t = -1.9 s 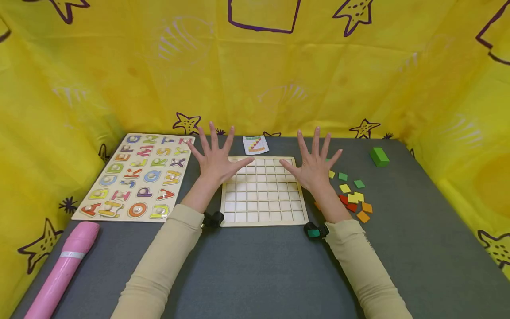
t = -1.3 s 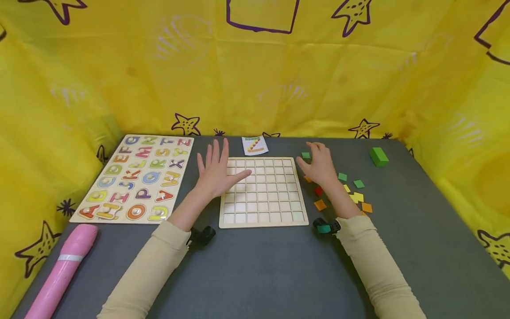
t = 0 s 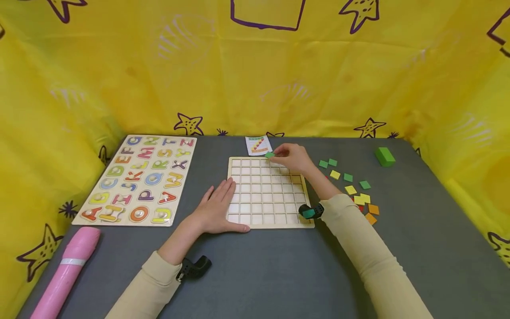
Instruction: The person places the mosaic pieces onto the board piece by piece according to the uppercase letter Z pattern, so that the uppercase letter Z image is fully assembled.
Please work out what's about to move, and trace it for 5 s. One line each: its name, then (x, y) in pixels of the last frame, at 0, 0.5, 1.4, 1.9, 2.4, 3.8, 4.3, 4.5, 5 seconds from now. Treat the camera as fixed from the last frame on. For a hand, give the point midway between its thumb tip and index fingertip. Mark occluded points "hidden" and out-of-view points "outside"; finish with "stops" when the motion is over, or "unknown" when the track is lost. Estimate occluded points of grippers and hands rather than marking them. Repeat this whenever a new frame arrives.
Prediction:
green square tile: (269, 155) (245, 163) stops
green square tile: (323, 164) (323, 164) (323, 164) (323, 164) (314, 163) (254, 163) stops
right hand: (270, 158) (245, 163) (251, 160) (317, 158) (318, 164) (253, 162) (268, 156) (291, 156) (327, 160)

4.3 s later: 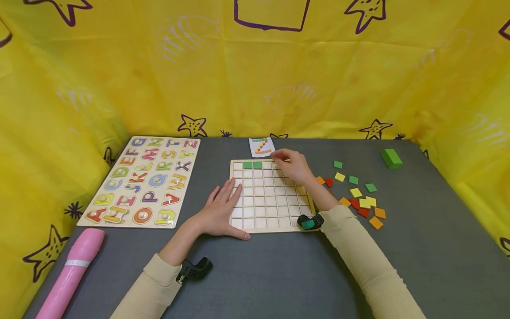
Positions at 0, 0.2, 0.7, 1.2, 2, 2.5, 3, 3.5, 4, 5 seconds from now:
green square tile: (338, 164) (338, 164) (332, 163) (316, 159) (268, 165) stops
green square tile: (353, 180) (353, 180) (353, 180) (353, 180) (353, 180) (353, 180) (351, 176) (349, 172) (335, 167) (281, 164)
right hand: (271, 157) (295, 158) (332, 162) (316, 158) (266, 165) (283, 158) (338, 173) (347, 173) (334, 167) (279, 165)

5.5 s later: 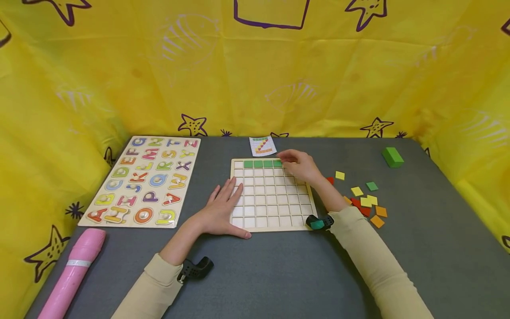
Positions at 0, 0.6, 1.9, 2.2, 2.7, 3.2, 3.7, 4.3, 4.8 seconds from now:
green square tile: (371, 186) hidden (349, 174) (325, 168) (297, 164) (287, 163) stops
red quarter-circle tile: (331, 180) (331, 180) (331, 180) (331, 180) hidden hidden hidden (330, 181) (323, 169)
right hand: (279, 160) (330, 172) (348, 174) (325, 168) (296, 163) (286, 163) (301, 161) (327, 182) (320, 171)

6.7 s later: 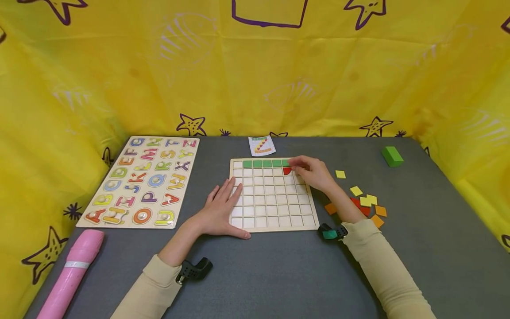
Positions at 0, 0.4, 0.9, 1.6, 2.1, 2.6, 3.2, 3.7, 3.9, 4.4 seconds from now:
yellow square tile: (340, 174) (339, 174) (338, 173) (314, 169) (286, 170) (278, 171) stops
red quarter-circle tile: (329, 194) (329, 194) (329, 194) (329, 194) (329, 194) (329, 194) (329, 194) (329, 193) (326, 192) (315, 187)
right hand: (289, 165) (316, 165) (336, 174) (312, 169) (284, 171) (278, 170) (311, 175) (328, 195) (325, 194) (313, 189)

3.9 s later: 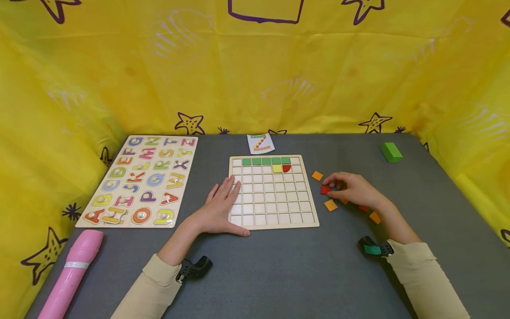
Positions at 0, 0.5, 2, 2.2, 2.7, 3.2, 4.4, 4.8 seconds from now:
red quarter-circle tile: (325, 190) (314, 184) (278, 176) stops
yellow square tile: (355, 188) (355, 188) (355, 188) (355, 188) (351, 186) (347, 184) (300, 175) (282, 176)
right hand: (325, 192) (312, 186) (278, 175) (290, 174) (337, 183) (345, 185) (299, 176) (280, 178)

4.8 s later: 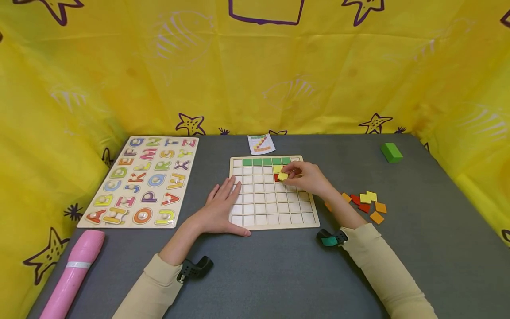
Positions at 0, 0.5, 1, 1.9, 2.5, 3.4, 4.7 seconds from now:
yellow square tile: (283, 176) (269, 177) stops
red quarter-circle tile: (355, 199) (355, 199) (355, 199) (355, 197) (353, 196) (322, 179) (269, 187)
right hand: (281, 178) (268, 178) (282, 177) (350, 199) (349, 196) (321, 183) (270, 187)

